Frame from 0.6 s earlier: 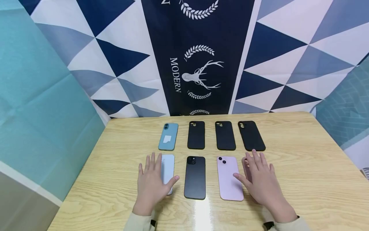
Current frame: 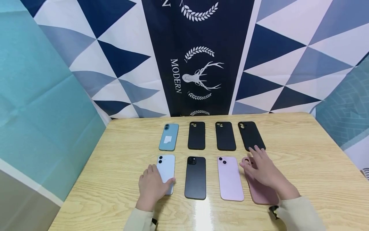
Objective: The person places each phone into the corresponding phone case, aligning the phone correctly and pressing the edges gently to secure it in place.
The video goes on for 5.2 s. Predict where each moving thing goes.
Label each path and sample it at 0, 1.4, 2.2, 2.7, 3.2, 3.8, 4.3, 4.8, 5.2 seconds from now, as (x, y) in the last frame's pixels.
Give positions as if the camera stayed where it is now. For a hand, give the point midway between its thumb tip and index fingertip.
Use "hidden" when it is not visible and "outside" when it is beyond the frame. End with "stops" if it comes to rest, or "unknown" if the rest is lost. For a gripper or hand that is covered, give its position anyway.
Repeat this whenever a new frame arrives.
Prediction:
light blue phone: (166, 172) (166, 172) (166, 172) (167, 171) (166, 173) (163, 174) (163, 174) (164, 168) (171, 165)
black phone case with vertical camera cutout: (251, 135) (249, 134) (248, 133) (248, 134) (249, 134) (253, 136) (251, 136) (249, 135) (240, 140)
left hand: (170, 173) (173, 178) (175, 180) (174, 178) (172, 177) (167, 176) (161, 172) (162, 166) (169, 164)
right hand: (251, 156) (256, 138) (255, 144) (256, 142) (256, 141) (265, 141) unknown

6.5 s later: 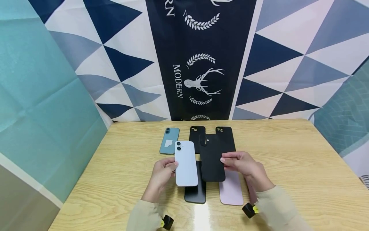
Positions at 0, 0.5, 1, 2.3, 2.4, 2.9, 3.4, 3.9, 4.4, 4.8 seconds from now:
light blue phone: (186, 164) (187, 164) (187, 165) (192, 168) (192, 168) (193, 168) hidden hidden hidden hidden
black phone case with vertical camera cutout: (212, 157) (205, 162) (201, 163) (203, 165) (204, 166) (205, 165) (204, 166) stops
left hand: (183, 162) (187, 162) (190, 163) (198, 165) stops
right hand: (227, 159) (219, 163) (216, 164) (219, 166) (219, 166) (220, 165) (219, 165) (218, 169) (219, 179) (219, 181)

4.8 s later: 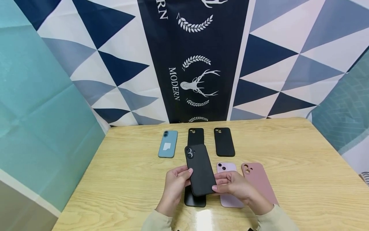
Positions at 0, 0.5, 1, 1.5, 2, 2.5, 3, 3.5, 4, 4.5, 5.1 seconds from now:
black phone case with vertical camera cutout: (201, 169) (201, 168) (206, 158) (204, 159) (203, 159) (207, 162) (208, 164) (204, 168) (203, 170) (202, 171) (207, 179)
left hand: (198, 168) (198, 166) (206, 175) (204, 175) (204, 175) (206, 178) (206, 178) (203, 165) (201, 168) (200, 169) (206, 175)
right hand: (218, 183) (217, 181) (222, 174) (220, 175) (218, 171) (220, 164) (223, 167) (221, 169) (219, 172) (217, 167) (220, 166)

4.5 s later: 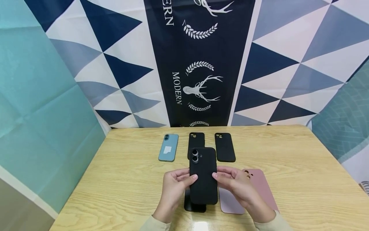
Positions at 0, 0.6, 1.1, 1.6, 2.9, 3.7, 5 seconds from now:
black phone case with vertical camera cutout: (204, 175) (209, 183) (207, 185) (203, 187) (208, 195) (200, 189) (196, 179)
left hand: (202, 173) (207, 179) (206, 173) (204, 172) (208, 169) (198, 164) (192, 176)
right hand: (219, 171) (221, 171) (219, 173) (216, 175) (223, 169) (215, 181) (220, 177)

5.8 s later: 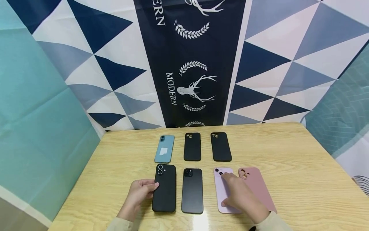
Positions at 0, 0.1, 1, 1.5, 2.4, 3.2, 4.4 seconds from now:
black phone case with vertical camera cutout: (165, 187) (165, 187) (169, 191) (153, 191) stops
left hand: (163, 183) (163, 183) (162, 190) (168, 168) (201, 149) stops

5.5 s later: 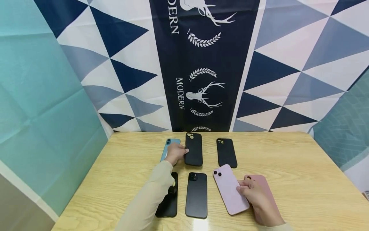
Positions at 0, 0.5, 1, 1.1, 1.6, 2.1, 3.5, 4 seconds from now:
light pink phone: (231, 189) (228, 182) (226, 179) (226, 178) (225, 174) (228, 173) (228, 175) hidden
black phone case with diagonal camera cutout: (194, 149) (195, 152) (200, 158) (201, 159) (206, 164) (210, 169) (215, 173) (216, 173)
left hand: (193, 149) (193, 153) (198, 158) (198, 160) (204, 165) (207, 170) (212, 174) (214, 175)
right hand: (242, 188) (242, 183) (242, 181) (239, 180) (238, 174) (238, 172) (230, 171) (227, 173)

